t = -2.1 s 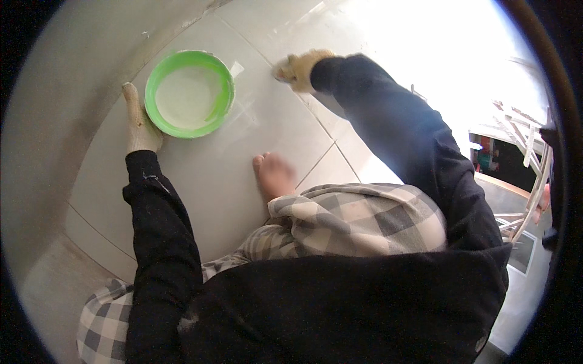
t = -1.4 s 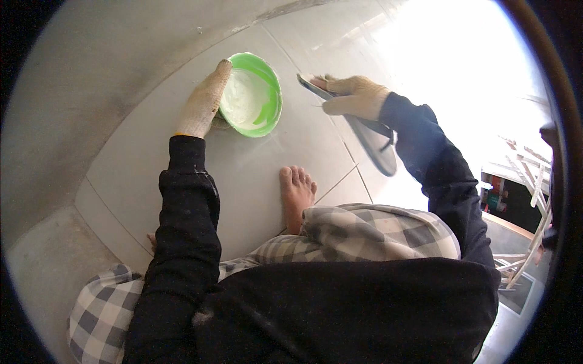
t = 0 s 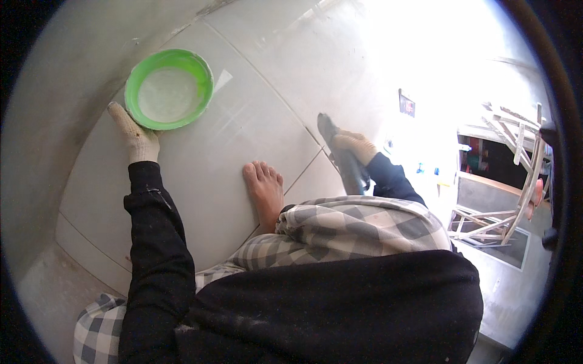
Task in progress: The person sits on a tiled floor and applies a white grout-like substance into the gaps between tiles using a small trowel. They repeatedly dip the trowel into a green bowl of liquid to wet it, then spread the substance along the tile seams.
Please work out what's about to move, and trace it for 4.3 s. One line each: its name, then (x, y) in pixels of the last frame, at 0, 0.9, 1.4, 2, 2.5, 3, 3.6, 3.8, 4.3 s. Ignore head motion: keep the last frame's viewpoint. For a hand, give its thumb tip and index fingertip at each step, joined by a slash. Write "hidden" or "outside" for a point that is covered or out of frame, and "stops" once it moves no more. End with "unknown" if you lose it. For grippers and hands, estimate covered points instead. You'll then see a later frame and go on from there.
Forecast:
blue and white flip-flop: (344, 157) (336, 140) (318, 174) (337, 161) (326, 181) (283, 47) (348, 171) (371, 188) (356, 159)
left hand: (108, 106)/(135, 91) (109, 101)/(134, 85) (110, 103)/(132, 87) (108, 103)/(134, 87) (109, 101)/(134, 88) (107, 101)/(136, 91) (105, 100)/(135, 89) (107, 96)/(137, 86) (118, 91)/(142, 84)
right hand: (336, 136)/(327, 135) (323, 135)/(301, 120) (314, 161)/(318, 142) (322, 151)/(308, 142) (325, 177)/(324, 155) (256, 49)/(241, 41) (333, 164)/(315, 146) (357, 187)/(344, 174) (344, 154)/(330, 142)

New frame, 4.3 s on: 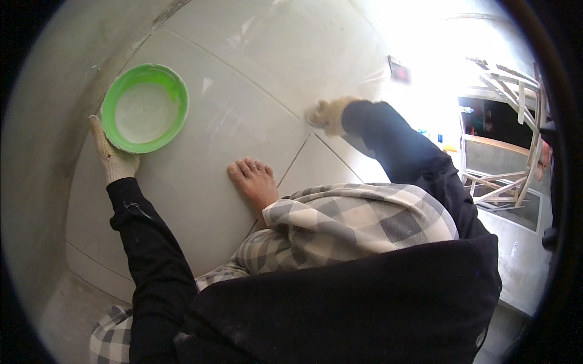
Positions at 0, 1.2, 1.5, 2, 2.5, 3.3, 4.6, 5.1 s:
green plastic bowl: (145, 108) (146, 116) (157, 126) (164, 128) (169, 119) (167, 106) (182, 106) (158, 110)
blue and white flip-flop: (348, 136) (299, 110) (291, 119) (285, 118) (292, 112) (277, 158) (273, 116) (269, 118)
left hand: (89, 119)/(114, 104) (102, 106)/(126, 104) (109, 112)/(136, 112) (121, 123)/(139, 122) (127, 111)/(137, 111) (135, 99)/(149, 93) (165, 76)/(167, 81) (128, 113)/(131, 104)
right hand: (334, 132)/(318, 121) (288, 117)/(267, 110) (278, 113)/(269, 87) (277, 122)/(258, 96) (276, 105)/(266, 93) (268, 155)/(260, 146) (236, 122)/(219, 112) (239, 102)/(227, 100)

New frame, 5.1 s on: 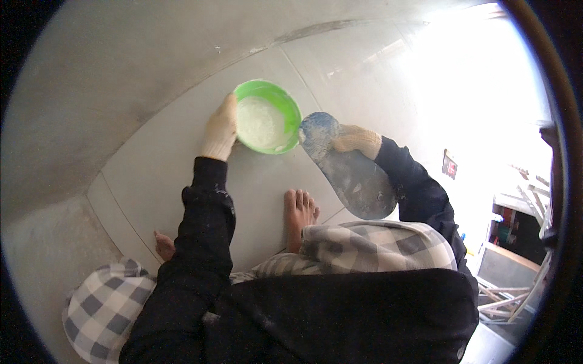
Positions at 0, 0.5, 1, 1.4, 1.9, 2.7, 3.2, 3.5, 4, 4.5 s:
green plastic bowl: (265, 116) (221, 151) (221, 151) (221, 151) (221, 151) (221, 151) (221, 151) (235, 144) (253, 138) (256, 137)
blue and white flip-flop: (347, 167) (315, 79) (272, 71) (262, 74) (264, 75) (273, 73) (335, 69) (323, 95) (296, 129) (307, 153)
left hand: (236, 103)/(238, 97) (153, 183)/(146, 179) (173, 193)/(150, 191) (174, 193)/(151, 191) (175, 192)/(152, 189) (174, 192)/(151, 190) (173, 188)/(156, 182) (196, 150)/(195, 143) (241, 116)/(233, 107) (235, 115)/(231, 109)
right hand: (332, 145)/(319, 138) (308, 82)/(287, 68) (265, 84)/(248, 73) (258, 87)/(236, 87) (247, 86)/(241, 82) (250, 84)/(236, 80) (320, 68)/(311, 62) (308, 103)/(297, 92) (287, 137)/(287, 133) (271, 159)/(266, 155)

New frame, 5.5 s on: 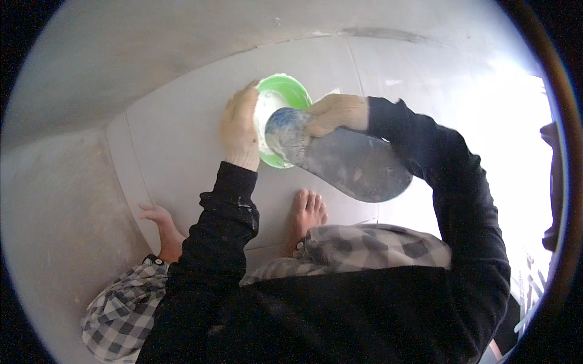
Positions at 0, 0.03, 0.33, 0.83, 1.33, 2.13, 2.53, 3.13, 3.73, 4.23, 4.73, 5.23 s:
green plastic bowl: (281, 120) (275, 120) (258, 116) (272, 120) (269, 119) (270, 116) (277, 115) (252, 122) (235, 130) stops
blue and white flip-flop: (339, 155) (342, 149) (347, 122) (325, 131) (322, 148) (356, 125) (328, 124) (341, 145) (314, 54) (364, 61) (306, 55) (404, 60)
left hand: (253, 95)/(258, 87) (244, 93)/(252, 87) (208, 102)/(225, 94) (252, 99)/(248, 87) (236, 90)/(246, 86) (243, 86)/(247, 86) (266, 79)/(259, 79) (227, 104)/(225, 95) (202, 159)/(178, 146) (206, 160)/(176, 146) stops
right hand: (306, 135)/(300, 128) (309, 130)/(301, 120) (330, 104)/(320, 97) (300, 132)/(296, 124) (295, 138)/(287, 135) (342, 124)/(344, 122) (310, 130)/(305, 123) (326, 126)/(311, 120) (305, 72)/(285, 64) (351, 60)/(332, 48) (272, 73)/(259, 67) (384, 52)/(372, 46)

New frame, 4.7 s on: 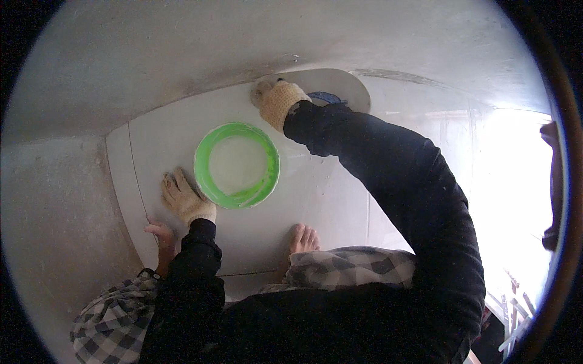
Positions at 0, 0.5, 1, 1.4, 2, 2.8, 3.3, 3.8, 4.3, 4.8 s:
green plastic bowl: (237, 166) (237, 166) (237, 166) (251, 160) (264, 154) (279, 149) (271, 154) (277, 154) (257, 162) (257, 162)
blue and white flip-flop: (312, 92) (407, 102) (382, 137) (332, 175) (374, 152) (343, 180) (360, 167) (333, 184) (362, 97) (365, 93)
left hand: (204, 186)/(174, 168) (204, 183)/(175, 167) (171, 158)/(175, 153) (212, 133)/(212, 135) (236, 121)/(225, 132) (269, 104)/(250, 114) (240, 118)/(227, 133) (261, 114)/(242, 124) (197, 169)/(177, 159) (207, 176)/(184, 162)
right hand: (277, 108)/(265, 99) (389, 93)/(377, 85) (379, 120)/(362, 103) (315, 197)/(289, 183) (356, 155)/(349, 140) (312, 177)/(310, 170) (341, 151)/(333, 145) (300, 177)/(301, 170) (351, 109)/(338, 95) (350, 97)/(340, 83)

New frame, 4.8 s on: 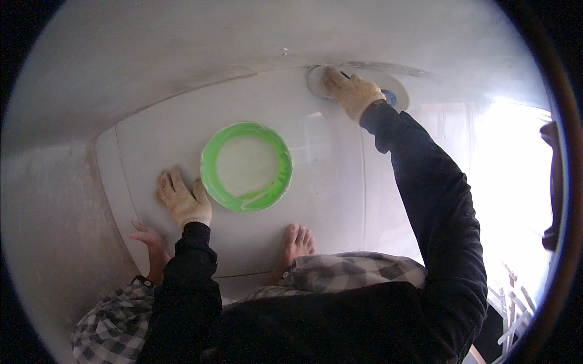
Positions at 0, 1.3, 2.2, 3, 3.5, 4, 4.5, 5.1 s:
green plastic bowl: (246, 167) (246, 167) (260, 156) (259, 178) (259, 178) (264, 204) (266, 268) (266, 268)
blue and white flip-flop: (358, 89) (422, 108) (365, 205) (386, 140) (362, 168) (351, 169) (349, 171) (317, 122)
left hand: (197, 180)/(173, 167) (191, 179)/(173, 168) (237, 121)/(232, 128) (199, 153)/(173, 138) (201, 148)/(184, 134) (227, 113)/(257, 122) (196, 156)/(177, 137) (191, 182)/(168, 161)
right hand: (343, 94)/(332, 79) (416, 105)/(409, 93) (336, 219)/(317, 201) (369, 143)/(356, 120) (353, 152)/(356, 130) (344, 176)/(348, 139) (338, 164)/(345, 125) (340, 98)/(334, 98)

